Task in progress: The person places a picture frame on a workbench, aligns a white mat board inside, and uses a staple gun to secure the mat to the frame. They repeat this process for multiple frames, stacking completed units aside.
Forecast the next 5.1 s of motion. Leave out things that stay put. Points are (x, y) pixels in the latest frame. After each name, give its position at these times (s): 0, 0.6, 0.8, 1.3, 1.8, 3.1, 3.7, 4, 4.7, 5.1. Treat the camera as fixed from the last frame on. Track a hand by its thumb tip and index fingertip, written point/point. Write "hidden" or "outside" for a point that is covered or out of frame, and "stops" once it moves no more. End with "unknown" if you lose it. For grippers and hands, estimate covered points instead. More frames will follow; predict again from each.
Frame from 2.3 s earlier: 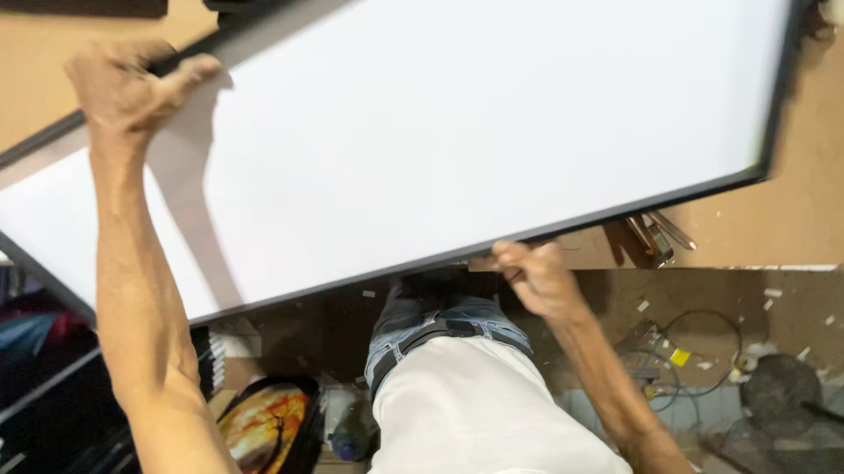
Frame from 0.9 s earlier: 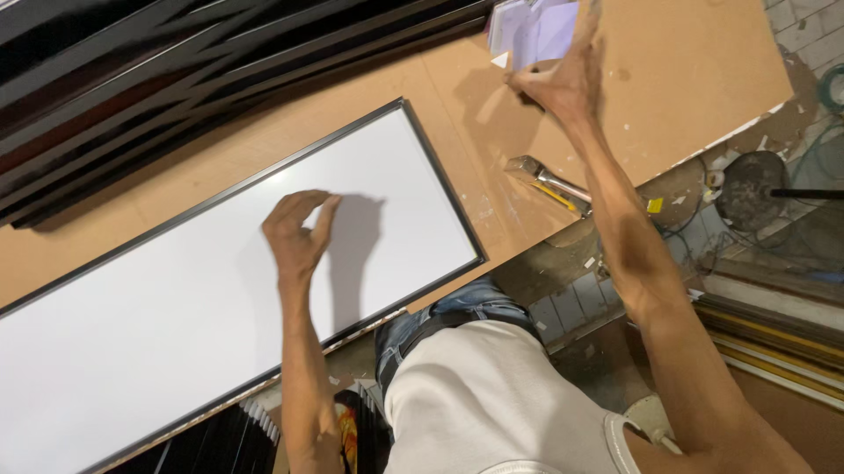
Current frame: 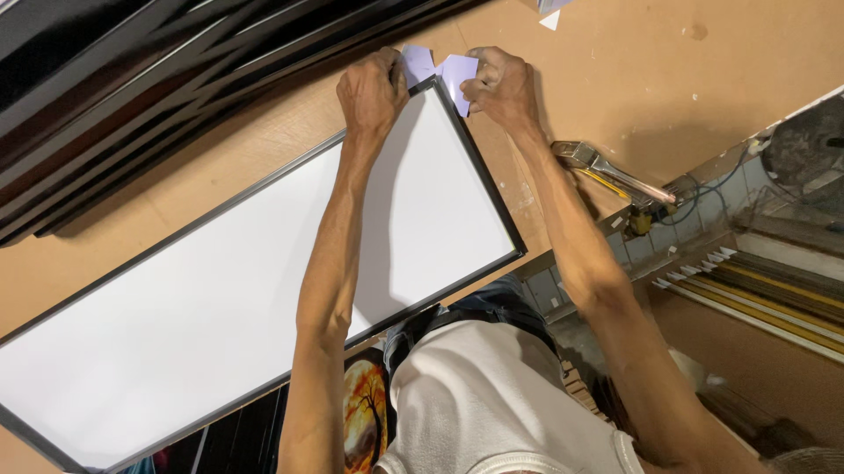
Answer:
black-framed blue picture with white back: (257, 283) (257, 283) (257, 283) (257, 283) (257, 283) (257, 283) (257, 283) (257, 283) (257, 283) (237, 314)
metal staple gun: (607, 175) (607, 175) (607, 175) (607, 175) (607, 175) (610, 153) (498, 47) (487, 52) (580, 74) (577, 71)
left hand: (401, 50)/(403, 50) (402, 67)/(404, 68) (410, 72)/(406, 74) (423, 73)/(421, 75) (428, 106)/(434, 67) (459, 92)/(440, 79) (459, 89)/(441, 81) (463, 92)/(444, 80) (445, 159)/(420, 151) (337, 296)/(333, 319)
right hand: (455, 74)/(458, 38) (451, 92)/(453, 93) (453, 84)/(451, 85) (455, 87)/(457, 95) (451, 109)/(452, 79) (618, 182)/(622, 148) (537, 57)/(520, 33) (514, 53)/(513, 39) (568, 68)/(568, 10) (454, 142)/(467, 112)

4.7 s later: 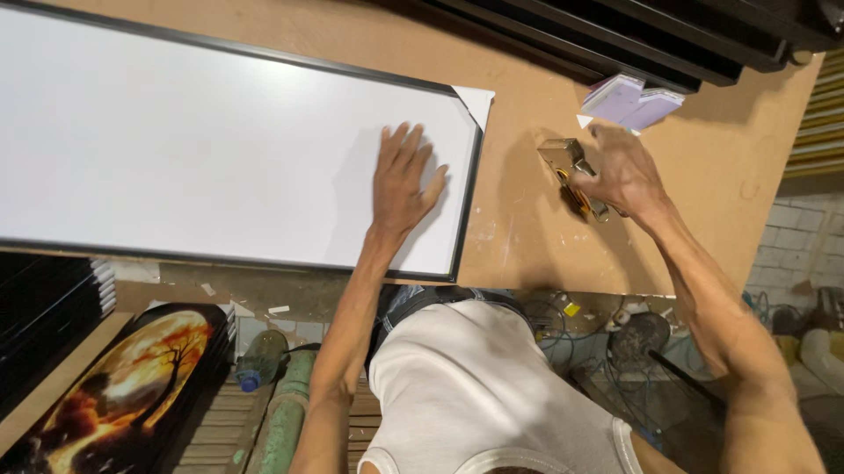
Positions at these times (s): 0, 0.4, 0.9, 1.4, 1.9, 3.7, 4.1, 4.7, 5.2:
black-framed blue picture with white back: (191, 151) (162, 143) (222, 137) (167, 167) (57, 267) (152, 313) (181, 321) stops
lilac and white paper corner protector: (476, 103) (475, 92) (505, 138) (118, 232) outside hidden hidden hidden hidden
left hand: (442, 168)/(428, 148) (257, 220)/(236, 239) (231, 235)/(224, 226) (207, 355)/(219, 346) (122, 384)/(140, 369) outside (176, 416)/(179, 418) (94, 263)/(93, 254) (253, 157)/(242, 140)
right hand: (567, 169)/(590, 131) (452, 163)/(475, 150) (492, 180)/(496, 181) (364, 180)/(361, 177) outside outside outside (449, 20)/outside outside

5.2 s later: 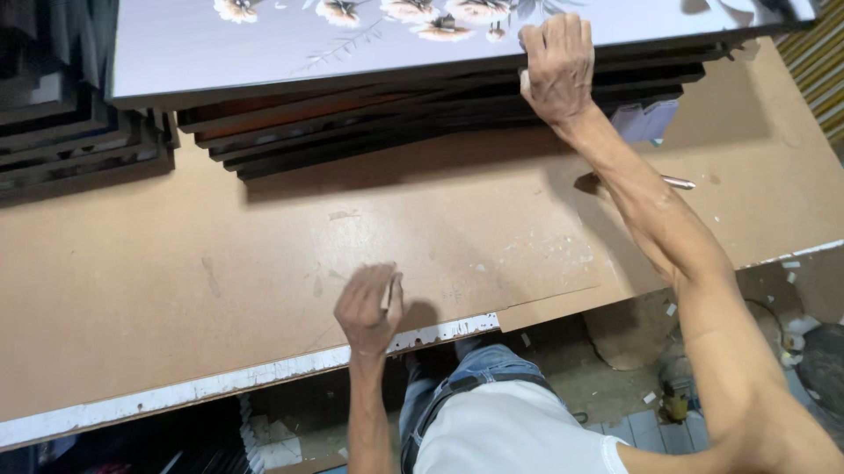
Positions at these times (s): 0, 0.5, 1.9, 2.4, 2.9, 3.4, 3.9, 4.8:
black-framed floral picture with white back: (448, 33) (411, 123) (246, 282) (289, 265) (366, 228) (330, 264) (349, 259) (349, 259)
left hand: (396, 271)/(389, 260) (266, 129)/(275, 125) (221, 252)/(156, 272) (218, 255)/(147, 266) (333, 164)/(286, 173) (339, 199)/(314, 198) (345, 223)/(340, 218) (447, 217)/(441, 213)
right hand: (548, 63)/(535, 35) (605, 159)/(606, 127) (329, 284)/(250, 162) (461, 251)/(487, 159) (543, 222)/(543, 225) (547, 268)/(563, 247) (600, 145)/(670, 118) (626, 152)/(672, 143)

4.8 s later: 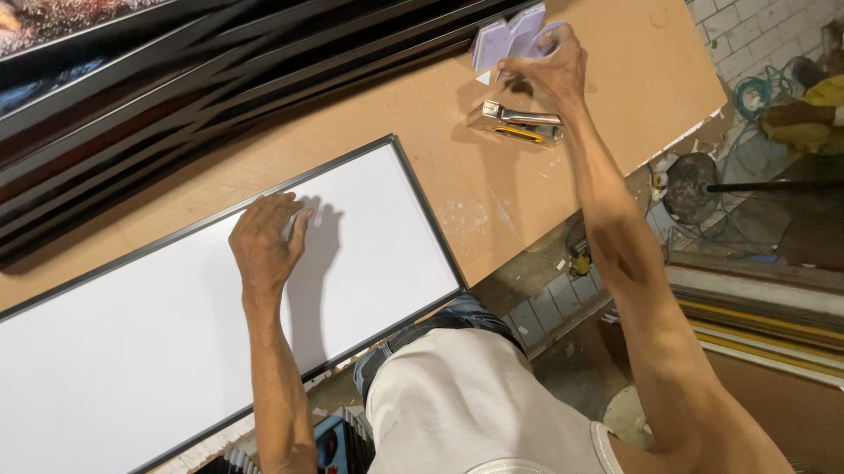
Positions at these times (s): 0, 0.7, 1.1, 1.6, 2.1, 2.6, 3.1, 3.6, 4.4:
lilac and white paper corner protector: (512, 39) (511, 35) (513, 37) (463, 195) (449, 202) (415, 106) (403, 116) (392, 150) (389, 153)
lilac and white paper corner protector: hidden hidden hidden (466, 194) (466, 205) (514, 109) (445, 94) stops
left hand: (308, 208)/(300, 203) (328, 212)/(323, 213) (340, 215)/(334, 213) (467, 242)/(471, 161) (459, 239)/(450, 171) (386, 116)/(388, 110) (372, 113)/(370, 110) (360, 143)/(355, 142) (360, 158)/(358, 157)
right hand: (495, 61)/(542, 37) (476, 61)/(516, 49) (490, 51)/(530, 43) (472, 206)/(453, 142) (480, 213)/(443, 166) (501, 134)/(542, 53) (424, 110)/(427, 91) (411, 154)/(407, 140) (406, 167)/(416, 168)

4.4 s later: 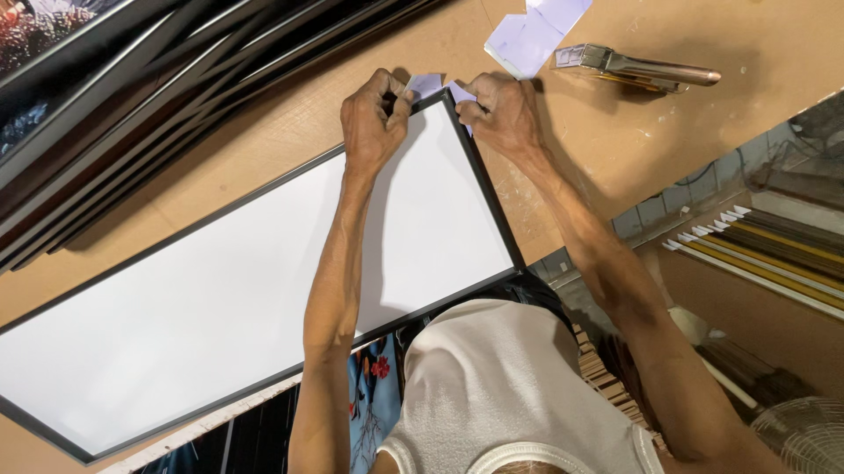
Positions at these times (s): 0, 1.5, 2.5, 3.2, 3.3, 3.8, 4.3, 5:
metal staple gun: (630, 70) (630, 70) (630, 70) (545, 29) (507, 40) (492, 39) (482, 49) (647, 84)
lilac and white paper corner protector: (443, 88) (457, 98) (443, 80) (445, 69) (444, 68) (451, 73) (449, 72) (437, 90)
left hand: (407, 97)/(404, 97) (445, 113)/(456, 68) (464, 85)/(435, 66) (463, 88)/(439, 68) (464, 87)/(442, 69) (470, 95)/(451, 74) (468, 93)/(446, 70) (461, 153)/(438, 142)
right hand: (463, 106)/(477, 107) (458, 95)/(448, 63) (482, 77)/(474, 43) (614, 33)/outside (578, 21)/(543, 3) (557, 15)/outside (505, 25)/(502, 4) (569, 19)/outside

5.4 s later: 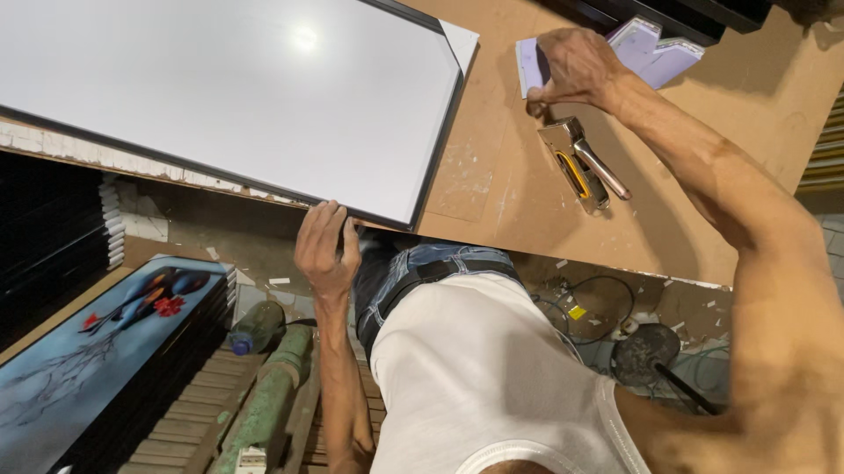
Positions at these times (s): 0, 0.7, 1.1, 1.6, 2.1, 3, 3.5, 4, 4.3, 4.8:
black-framed floral picture with white back: (198, 86) (174, 57) (331, 77) (373, 64) (355, 151) stops
lilac and white paper corner protector: (462, 42) (460, 50) (453, 34) outside hidden hidden hidden hidden hidden hidden
lilac and white paper corner protector: (534, 66) (560, 71) (608, 278) (538, 306) (498, 257) (430, 193) stops
left hand: (346, 219)/(341, 208) (360, 227)/(360, 213) (377, 203)/(376, 196) (386, 182)/(375, 165) (461, 266)/(449, 236) (413, 218)/(411, 206) stops
right hand: (529, 107)/(547, 58) (595, 72)/(597, 81) (570, 239)/(576, 245) (514, 240)/(510, 236) (492, 240)/(493, 211) (458, 181)/(461, 178) stops

